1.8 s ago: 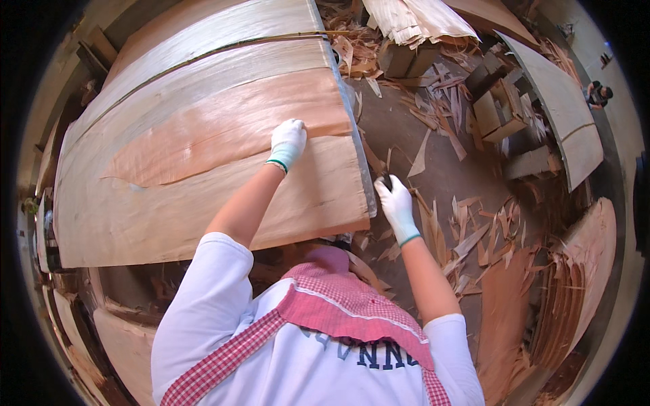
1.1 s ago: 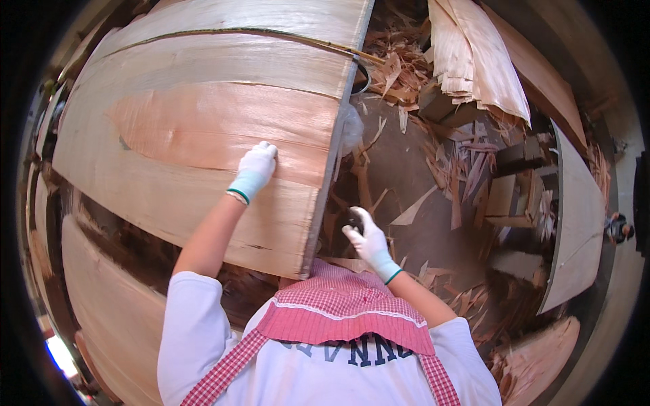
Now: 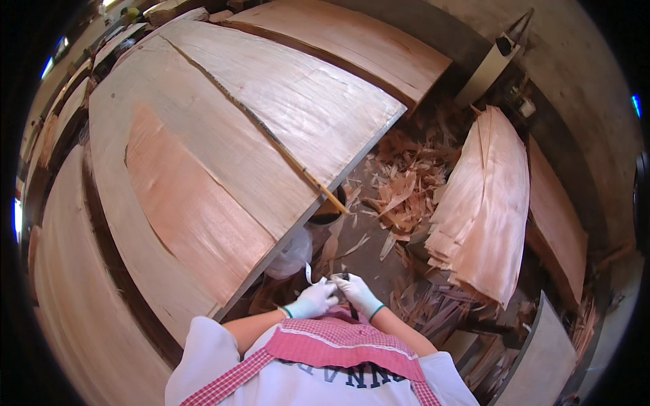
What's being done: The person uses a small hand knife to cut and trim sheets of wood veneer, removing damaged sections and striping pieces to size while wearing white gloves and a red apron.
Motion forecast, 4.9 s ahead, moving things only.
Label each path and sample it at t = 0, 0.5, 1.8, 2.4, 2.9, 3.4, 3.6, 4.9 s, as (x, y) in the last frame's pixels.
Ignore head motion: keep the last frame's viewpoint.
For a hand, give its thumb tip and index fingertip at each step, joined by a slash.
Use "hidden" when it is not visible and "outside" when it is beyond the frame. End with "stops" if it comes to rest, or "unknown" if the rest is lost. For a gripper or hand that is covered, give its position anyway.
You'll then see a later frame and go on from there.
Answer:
small black hand knife: (343, 278) (461, 175) (427, 178) (352, 199) (332, 208) (305, 219) (296, 217) (216, 207)
long white tape strip: (309, 274) (410, 212) (382, 203) (327, 224) (280, 310) (284, 239) (283, 228) (254, 218)
left hand: (335, 297)/(333, 293) (351, 248)/(348, 241) (337, 225)/(338, 227) (323, 227)/(319, 232) (239, 366)/(241, 368) (270, 245)/(263, 243) (290, 231)/(268, 223) (216, 289)/(206, 289)
right hand: (336, 280)/(333, 283) (457, 181)/(453, 177) (422, 179)/(422, 178) (343, 201)/(342, 200) (332, 239)/(329, 235) (300, 229)/(302, 229) (283, 222)/(286, 222) (213, 222)/(221, 218)

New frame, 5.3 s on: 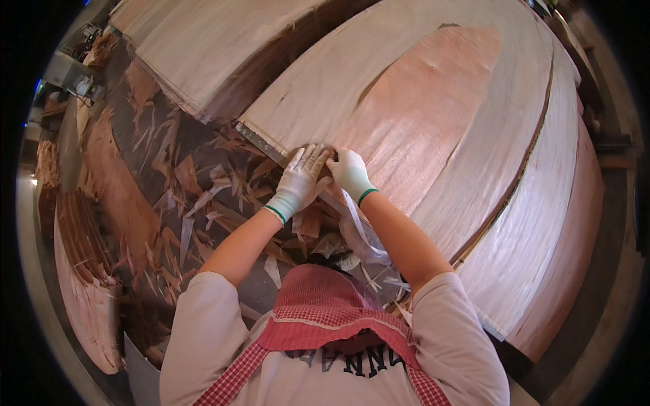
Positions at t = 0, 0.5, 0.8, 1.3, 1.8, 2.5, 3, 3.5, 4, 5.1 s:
small black hand knife: (334, 155) (451, 163) (443, 221) (614, 326) (420, 70) (486, 135) (477, 146) (498, 337) outside hidden
long white tape strip: (355, 216) (422, 208) (403, 242) (474, 316) (433, 126) (436, 179) (441, 188) (462, 271) (435, 355) hidden
left hand: (328, 171)/(326, 145) (406, 169)/(412, 153) (434, 187)/(441, 173) (444, 167)/(443, 152) (397, 82)/(390, 57) (470, 124)/(481, 119) (459, 139)/(472, 135) (398, 88)/(412, 82) (441, 206)/(455, 204) outside
right hand: (332, 156)/(338, 155) (437, 166)/(442, 169) (443, 198)/(445, 200) (617, 307)/(620, 303) (412, 72)/(414, 76) (479, 132)/(483, 138) (471, 143)/(475, 150) (508, 335)/(506, 333) outside (240, 385)/(247, 379)

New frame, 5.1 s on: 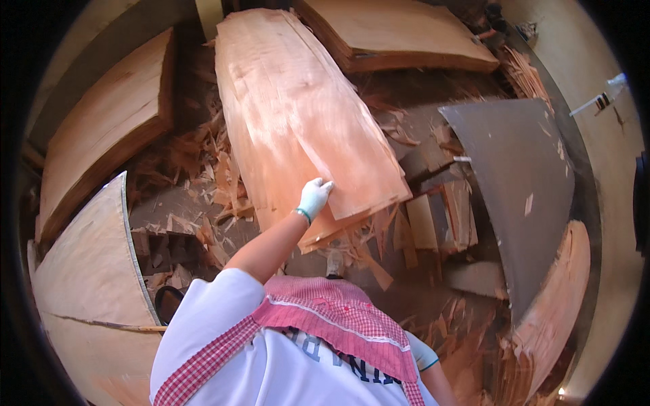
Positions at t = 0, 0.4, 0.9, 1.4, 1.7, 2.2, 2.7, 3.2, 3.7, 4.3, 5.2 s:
small black hand knife: hidden hidden (326, 184) (167, 365) (169, 378) (168, 361) (157, 386) outside outside (118, 400) (130, 400)
long orange veneer sheet: (315, 137) (272, 164) (121, 342) hidden hidden outside outside outside outside (110, 399) (112, 397)
left hand: (333, 182)/(332, 188) (227, 230)/(232, 227) unknown
right hand: (384, 341)/(377, 332) (409, 303)/(400, 305) (321, 194)/(318, 177) (166, 368)/(163, 365) (173, 386)/(154, 373) (169, 361)/(166, 360) outside outside outside (119, 401)/(118, 399) (128, 400)/(132, 400)

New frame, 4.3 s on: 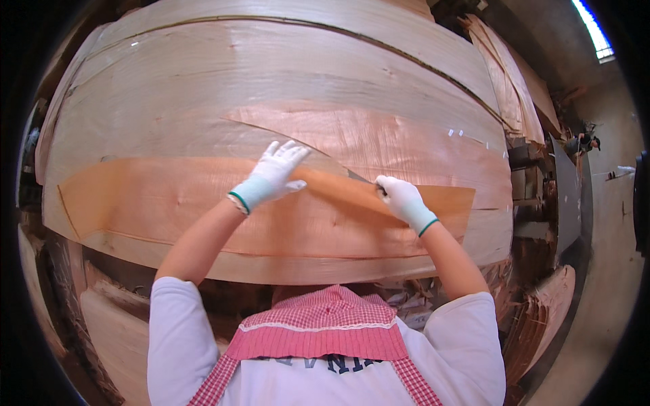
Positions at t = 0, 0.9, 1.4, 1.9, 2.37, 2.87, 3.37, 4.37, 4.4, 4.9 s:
small black hand knife: (381, 189) (399, 195) (302, 171) (391, 179) (413, 196) (467, 188) (465, 271) (469, 294) (469, 295) (342, 223)
long orange veneer sheet: (274, 210) (294, 202) (283, 197) (273, 205) (299, 206) (322, 203) (301, 214) (272, 234) (273, 235) (268, 237)
left hand: (302, 176)/(307, 153) (320, 175)/(327, 165) (300, 169)/(299, 154) (313, 177)/(297, 156) (314, 177)/(295, 158) (312, 175)/(307, 162) (321, 242)/(330, 233) (315, 215)/(314, 201) (315, 215)/(314, 201) (320, 206)/(323, 205)
right hand: (382, 191)/(380, 187) (395, 196)/(399, 197) (305, 176)/(311, 175) (394, 183)/(396, 179) (410, 202)/(414, 199) (457, 189)/(462, 187) (457, 273)/(455, 270) (447, 315)/(447, 318) (452, 306)/(452, 310) (333, 225)/(331, 223)

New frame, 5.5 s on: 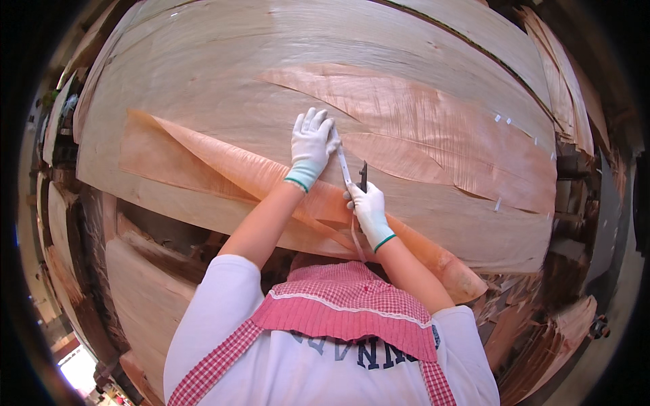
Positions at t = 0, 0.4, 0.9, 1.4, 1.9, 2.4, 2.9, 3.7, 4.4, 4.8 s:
small black hand knife: (364, 180) (395, 184) (394, 180) (430, 161) (460, 196) (471, 267) (577, 263) (268, 126) (322, 111) (329, 127)
long white tape strip: (345, 173) (382, 232) (371, 226) (404, 225) (408, 238) (431, 265) (382, 224) (244, 116) (291, 172) (301, 191)
long orange veneer sheet: (279, 191) (279, 191) (279, 191) (279, 191) (279, 191) (314, 213) (292, 201) (212, 164) stops
left hand: (332, 134)/(330, 118) (369, 185)/(373, 169) (364, 187)/(371, 169) (412, 171)/(420, 153) (440, 198)/(452, 184) (366, 225)/(378, 210) (372, 225)/(379, 204) (226, 86)/(228, 84) (296, 81)/(293, 61) unknown
right hand: (350, 183)/(350, 190) (389, 189)/(394, 193) (382, 183)/(381, 191) (424, 168)/(433, 170) (448, 194)/(447, 201) (482, 258)/(480, 257) (577, 256)/(576, 254) (255, 131)/(257, 139) (311, 111)/(308, 117) (317, 126)/(319, 134)

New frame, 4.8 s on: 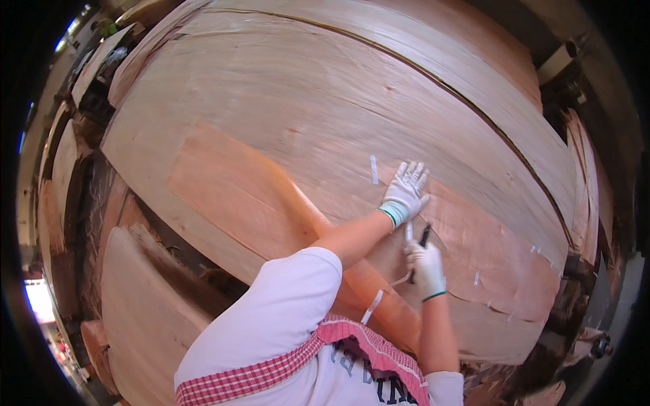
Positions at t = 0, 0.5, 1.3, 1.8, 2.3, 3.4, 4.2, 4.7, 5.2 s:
small black hand knife: (421, 244) (481, 291) (419, 279) (341, 258) (252, 124) (263, 134) (218, 155) (199, 130) (285, 154)
long white tape strip: (381, 292) (429, 289) hidden hidden hidden hidden hidden hidden hidden
long orange veneer sheet: (284, 218) (315, 242) (268, 102) (189, 63) (131, 94) (181, 148) (191, 148) (174, 141) (201, 149)
right hand: (411, 239)/(410, 246) (497, 274)/(489, 275) outside/(326, 405) (312, 244)/(334, 243) (243, 120)/(248, 117) (256, 139)/(261, 141) (219, 159)/(227, 162) (202, 124)/(206, 123) (275, 158)/(285, 156)

